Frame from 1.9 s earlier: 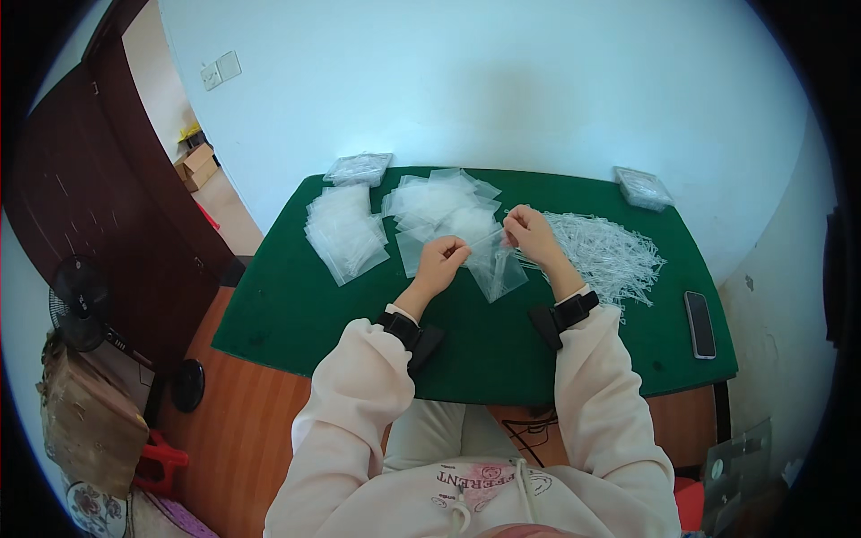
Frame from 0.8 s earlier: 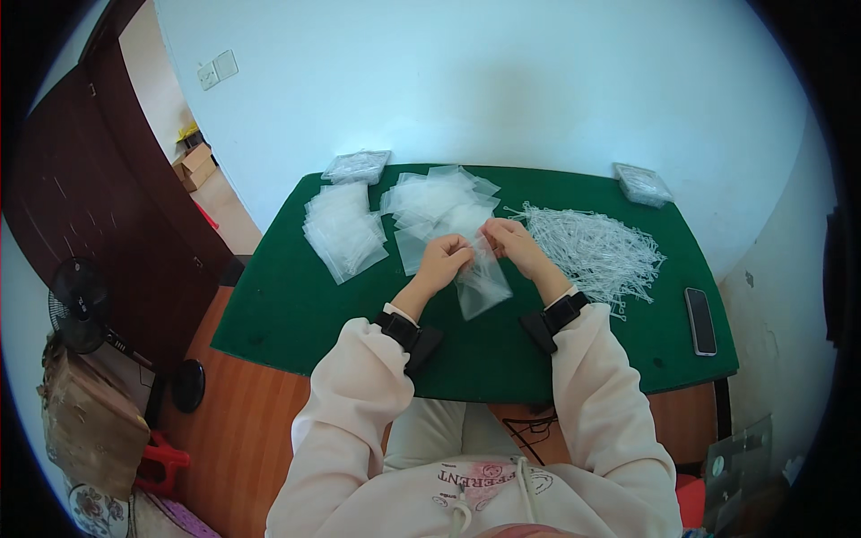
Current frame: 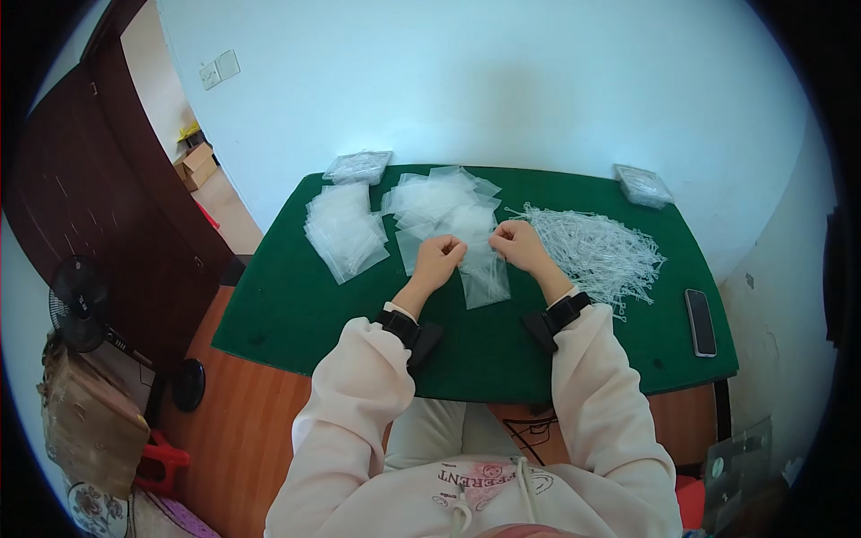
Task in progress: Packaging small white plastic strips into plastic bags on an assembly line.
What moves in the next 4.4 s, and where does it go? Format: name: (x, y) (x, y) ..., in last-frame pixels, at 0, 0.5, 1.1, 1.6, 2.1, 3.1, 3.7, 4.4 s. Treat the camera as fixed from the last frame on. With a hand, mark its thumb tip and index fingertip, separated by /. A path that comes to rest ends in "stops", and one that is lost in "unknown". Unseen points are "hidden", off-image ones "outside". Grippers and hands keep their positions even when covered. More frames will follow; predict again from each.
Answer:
clear plastic zip bag: (483, 273) (491, 287) (499, 274) (493, 262) (477, 257) (475, 239) stops
left hand: (465, 246)/(464, 252) (476, 257)/(472, 256) (470, 259)/(464, 262) (468, 252)/(463, 259) (462, 243)/(456, 254) (343, 256)/(339, 259) (409, 326)/(407, 316) (365, 465)/(364, 456)
right hand: (491, 239)/(496, 244) (482, 255)/(486, 252) (498, 235)/(505, 242) (492, 242)/(498, 248) (488, 242)/(494, 254) (493, 244)/(497, 249) (499, 237)/(510, 249) (478, 266)/(503, 274)

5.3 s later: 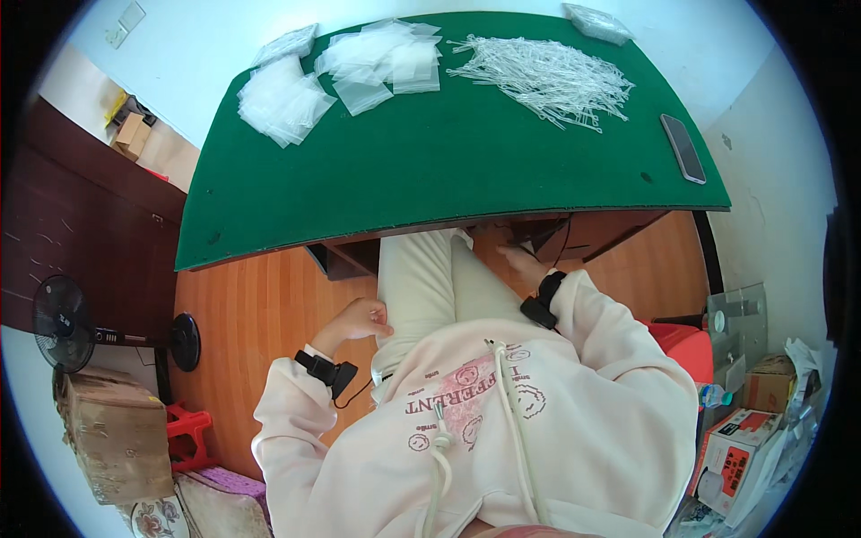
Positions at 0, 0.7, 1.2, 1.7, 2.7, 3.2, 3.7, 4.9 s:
black cable: (560, 249) (475, 241) (451, 258) (453, 307) (447, 264) stops
left hand: (390, 333)/(379, 329) (389, 333)/(382, 329) (390, 316)/(386, 309) (413, 315)/(417, 302) (423, 96)/(422, 99) (431, 111)/(426, 108) (428, 81)/(426, 80) (450, 95)/(448, 92)
right hand: (494, 245)/(490, 239) (468, 219)/(461, 210) (461, 251)/(448, 255) (491, 277)/(484, 283) (494, 46)/(503, 57) (483, 73)/(486, 72) (488, 85)/(489, 87) (495, 81)/(495, 82)

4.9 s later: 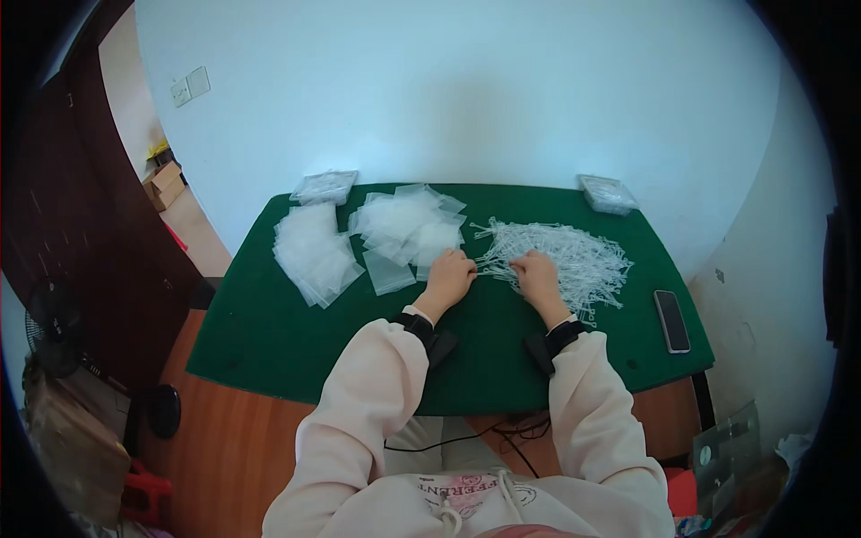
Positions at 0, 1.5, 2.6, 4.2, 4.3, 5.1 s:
left hand: (473, 275)/(472, 272) (477, 257)/(480, 254) (479, 279)/(478, 275) (481, 262)/(480, 259) (480, 260)/(480, 257) (484, 266)/(489, 263)
right hand: (515, 266)/(515, 265) (526, 247)/(520, 240) (516, 271)/(517, 272) (513, 257)/(510, 252) (513, 257)/(510, 254) (502, 262)/(501, 257)

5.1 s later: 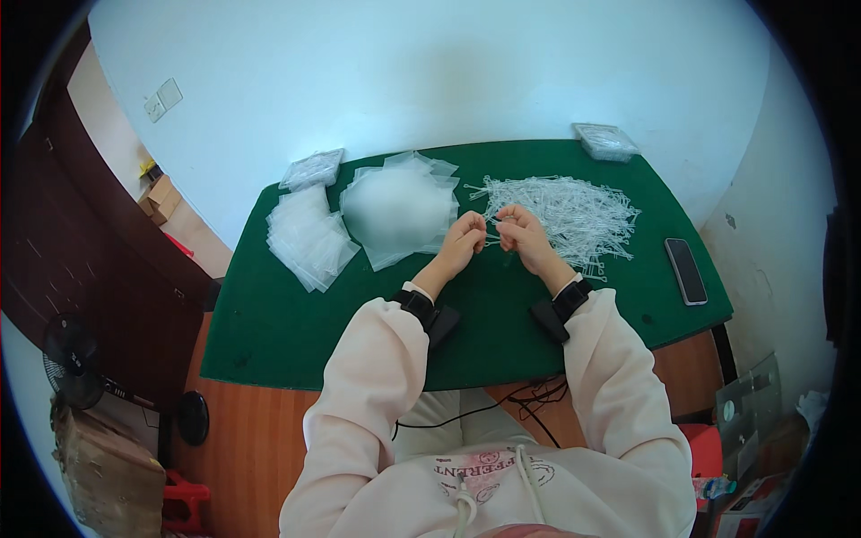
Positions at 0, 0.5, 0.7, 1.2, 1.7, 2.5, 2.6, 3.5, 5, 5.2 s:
bunch of white plastic strips: (490, 231) (490, 236) (495, 241) (495, 239) (494, 227) (488, 232) (487, 235) (505, 240) (492, 232) (494, 232)
left hand: (482, 229)/(486, 226) (486, 232)/(484, 229) (491, 245)/(488, 239) (490, 247)/(481, 242) (484, 222)/(482, 223) (484, 220)/(489, 225) (488, 227)/(492, 231) (499, 239)/(500, 232) (486, 217)/(494, 227) (491, 220)/(497, 229)
right hand: (499, 223)/(498, 218) (513, 209)/(516, 215) (513, 216)/(516, 217) (523, 244)/(523, 244) (510, 230)/(509, 228) (495, 225)/(493, 233) (492, 230)/(493, 237) (526, 237)/(532, 235) (509, 220)/(509, 233) (508, 222)/(507, 234)

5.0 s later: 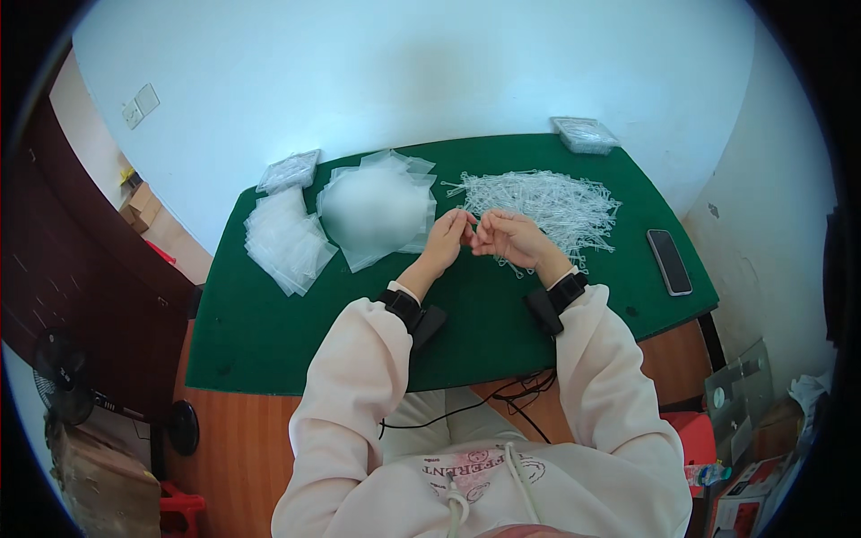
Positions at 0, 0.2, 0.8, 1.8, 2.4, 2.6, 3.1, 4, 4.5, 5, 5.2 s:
bunch of white plastic strips: (471, 229) (472, 228) (502, 235) (439, 232) (415, 252) (425, 263) (424, 251) (423, 252) (435, 251) stops
left hand: (464, 213)/(473, 223) (470, 216)/(476, 225) (505, 236)/(501, 234) (438, 238)/(441, 241) (416, 239)/(422, 250) (424, 246)/(431, 256) (420, 244)/(426, 248) (429, 256)/(438, 236) (433, 278)/(438, 234) (435, 277)/(426, 231) (440, 281)/(425, 229)
right hand: (488, 215)/(487, 229) (486, 218)/(485, 230) (526, 189)/(526, 196) (500, 244)/(499, 237) (467, 229)/(468, 225) (450, 218)/(445, 226) (439, 239)/(439, 244) (425, 259)/(429, 251) (426, 260)/(426, 259) stops

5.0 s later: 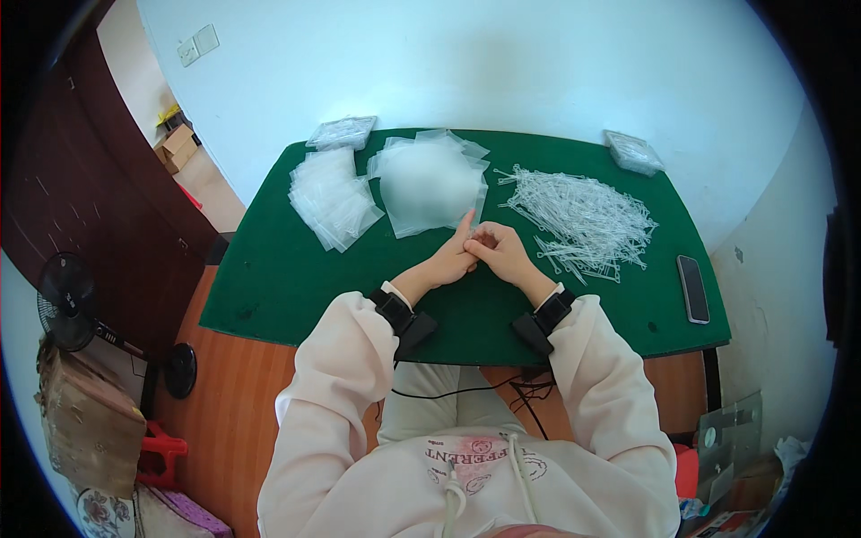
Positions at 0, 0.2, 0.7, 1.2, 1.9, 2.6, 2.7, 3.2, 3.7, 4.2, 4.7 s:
clear plastic zip bag: (410, 217) (410, 217) (411, 211) (409, 207) (406, 196) (417, 178) (422, 180) (449, 200) (459, 214) (471, 230) (452, 246)
bunch of white plastic strips: (475, 239) (478, 238) (498, 238) (498, 236) (496, 238) (498, 232) (497, 238) (506, 226) (505, 226) (509, 232) (494, 246)
left hand: (476, 259)/(473, 213) (480, 263)/(473, 211) (421, 231)/(415, 211) (425, 228)/(418, 224) (416, 219)/(416, 217) (422, 208)/(416, 203) (424, 208)/(419, 204) (438, 217)/(437, 212) (441, 216)/(439, 212) (444, 218)/(445, 215) (431, 215)/(429, 222)
right hand: (469, 244)/(468, 243) (472, 241)/(472, 243) (496, 218)/(489, 226) (495, 217)/(495, 225) (480, 226)/(481, 233) (482, 223)/(492, 243) (479, 226)/(495, 245) (485, 227)/(492, 230) (489, 225)/(492, 222) (487, 223)/(488, 229) (472, 252)/(488, 259)

